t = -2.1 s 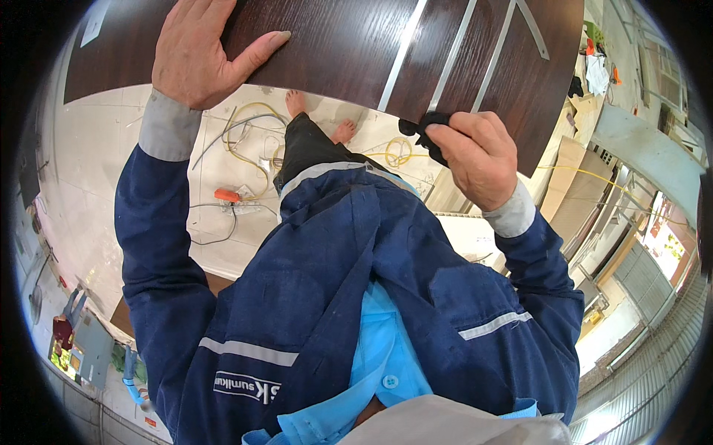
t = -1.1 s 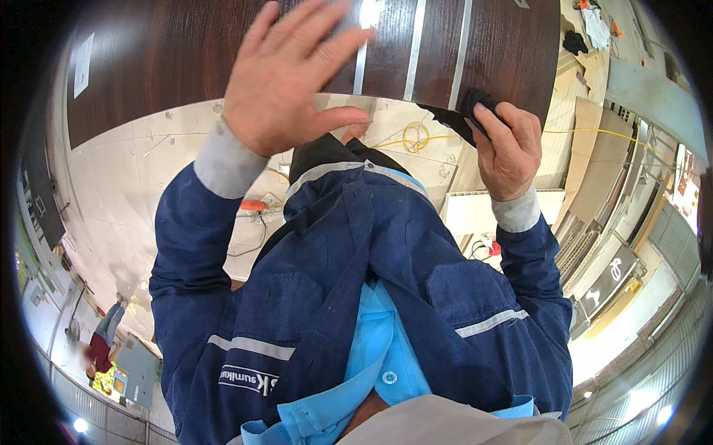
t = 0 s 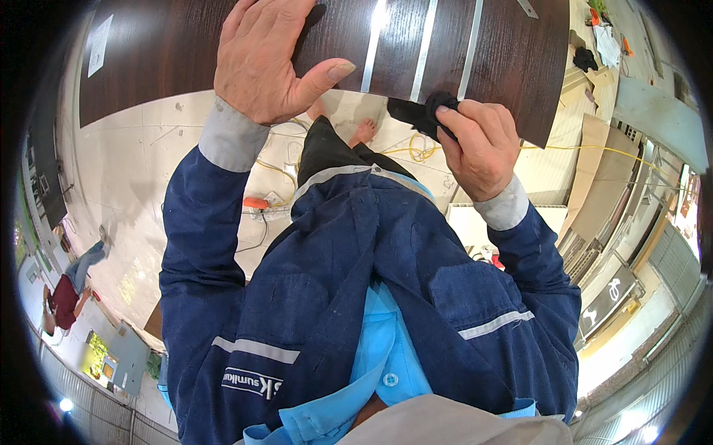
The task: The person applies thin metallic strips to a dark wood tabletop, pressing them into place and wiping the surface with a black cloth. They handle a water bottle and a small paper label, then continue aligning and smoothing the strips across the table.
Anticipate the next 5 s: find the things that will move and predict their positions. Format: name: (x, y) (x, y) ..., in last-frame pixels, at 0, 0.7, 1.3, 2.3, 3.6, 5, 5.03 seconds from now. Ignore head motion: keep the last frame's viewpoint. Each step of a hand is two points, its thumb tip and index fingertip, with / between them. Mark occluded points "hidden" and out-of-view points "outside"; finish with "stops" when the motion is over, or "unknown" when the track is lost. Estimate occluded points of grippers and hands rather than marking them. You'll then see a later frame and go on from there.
black cloth: (430, 113) (417, 99) (419, 102) (429, 81) (400, 107) (414, 120) (417, 122)
right hand: (431, 124)/(437, 104) (435, 103)/(425, 85) (434, 94)/(428, 79) (430, 17)/(433, 12) (420, 119)/(415, 101) (439, 136)/(433, 119) (443, 135)/(436, 118)

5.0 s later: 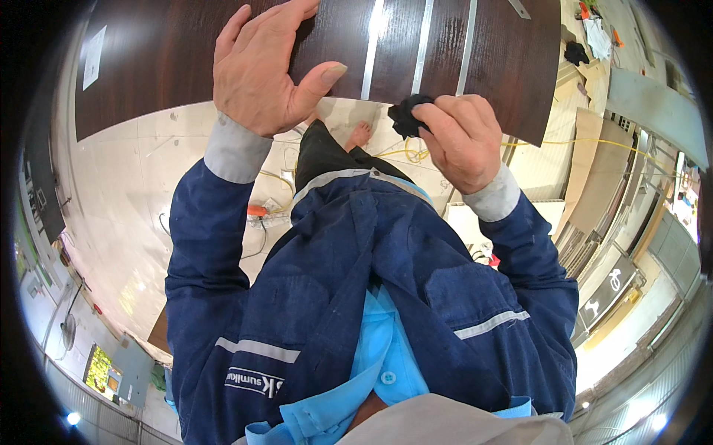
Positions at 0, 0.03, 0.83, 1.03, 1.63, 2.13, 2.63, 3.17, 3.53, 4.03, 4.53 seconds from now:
black cloth: (408, 115) (411, 116) (394, 93) (451, 120) (500, 111) (479, 106) (538, 177) (517, 159) (424, 159) (363, 16) (425, 33)
flat metal scraper blade: (519, 8) (519, 8) (519, 8) (519, 8) (519, 8) (519, 8) (519, 8) (519, 8) (519, 8) (541, 78) (548, 130)
left hand: (346, 65)/outside (344, 65)/outside (329, 62)/outside (326, 60)/outside (339, 74)/(319, 3) (381, 136)/(407, 89) (434, 145)/(476, 116) (372, 160)/(400, 108) (384, 153)/(403, 91) (307, 57)/(344, 17) (362, 36)/(405, 28)
right hand: (433, 129)/(427, 113) (436, 129)/(429, 113) (406, 126)/(403, 106) (473, 135)/(472, 122) (534, 130)/(544, 113) (500, 126)/(498, 108) (563, 186)/(563, 171) (552, 166)/(553, 150) (444, 139)/(430, 132) outside (524, 151)/(532, 139)

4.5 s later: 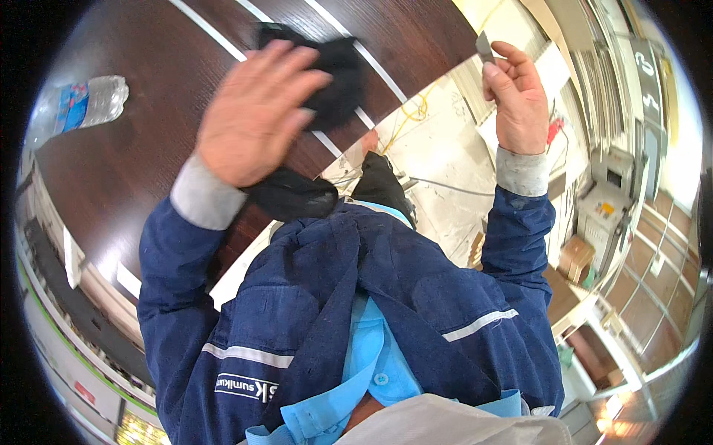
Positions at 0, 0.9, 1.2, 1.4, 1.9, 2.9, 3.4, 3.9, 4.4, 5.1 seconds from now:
black cloth: (332, 83) (221, 72) (222, 70) (223, 69) (225, 66) (368, 133) (186, 143) (111, 164) stops
flat metal scraper blade: (485, 48) hidden hidden hidden hidden (465, 150) (470, 76) (416, 166) (442, 203) (423, 169)
left hand: (297, 112)/(315, 76) (207, 96)/(208, 58) unknown
right hand: (486, 67)/(483, 49) (423, 125)/(407, 96) (437, 110)/(428, 80) (401, 134)/(385, 112) (445, 98)/(440, 71) (458, 158)/(462, 142) (453, 92)/(464, 66) (406, 174)/(406, 164) (436, 203)/(428, 195) (408, 168)/(409, 171)

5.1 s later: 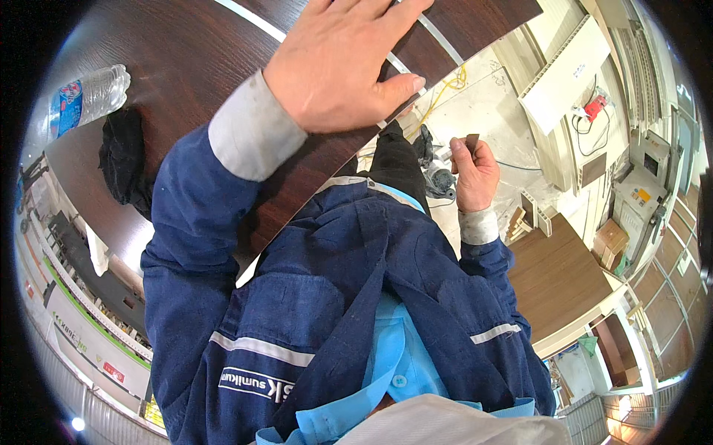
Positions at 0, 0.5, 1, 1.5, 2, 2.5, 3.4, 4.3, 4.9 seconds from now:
black cloth: (123, 158) (123, 158) (123, 158) (123, 158) (123, 158) (123, 158) (153, 178) (391, 127) (402, 116)
flat metal scraper blade: (472, 142) (475, 148) (472, 148) (473, 148) (475, 149) (479, 145) (158, 89) stops
left hand: (410, 75)/outside (415, 61)/outside (392, 52)/outside (397, 50)/outside (415, 72)/outside (438, 55)/outside (184, 201)/(169, 188) (267, 173)/(247, 121) (268, 182)/(250, 126)
right hand: (456, 141)/(456, 145) (458, 145)/(457, 148) (457, 146)/(455, 150) (457, 145)/(455, 148) (462, 147)/(455, 150) (467, 144)/(459, 147) (191, 54)/(202, 19) (412, 94)/(419, 98) (445, 77)/(440, 81)

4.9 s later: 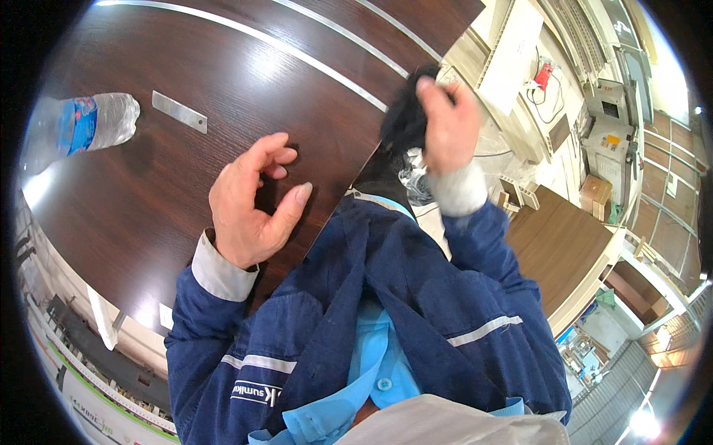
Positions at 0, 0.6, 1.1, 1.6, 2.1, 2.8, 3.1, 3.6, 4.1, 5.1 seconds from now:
black cloth: (405, 111) (436, 77) (461, 39) (383, 12) (392, 36) outside outside outside (417, 80) (275, 301)
left hand: (302, 188)/(281, 136) (302, 194)/(278, 140) (302, 189)/(279, 138) (303, 190)/(285, 139) (305, 193)/(291, 144) (279, 163)/(247, 135) (274, 157)/(247, 134) (267, 139)/(237, 130) (312, 291)/(261, 291) (241, 354)/(238, 333)
right hand: (428, 75)/(423, 81) (449, 51)/(441, 60) (470, 17)/(468, 24) (382, 21)/(391, 27) (383, 65)/(369, 43) (251, 6)/(238, 3) (238, 21)/(227, 20) (223, 26)/(198, 29) (378, 101)/(355, 86) (298, 269)/(279, 268)

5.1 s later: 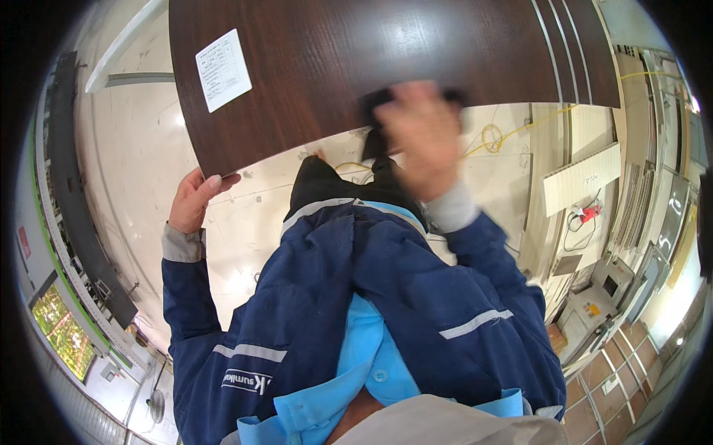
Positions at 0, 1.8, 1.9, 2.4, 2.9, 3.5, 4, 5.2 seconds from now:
black cloth: (384, 113) outside (208, 63) (214, 35) (233, 13) outside (373, 8) outside
left hand: (216, 176)/(229, 162) (237, 162)/(249, 176) (222, 160)/(249, 161) (191, 151)/(215, 145) (175, 120)/(196, 108) (133, 80)/(146, 68) outside unknown
right hand: (400, 129)/(387, 111) (201, 24)/outside (200, 126)/(195, 93) (202, 69)/(190, 36) (196, 37)/(193, 4) outside outside outside

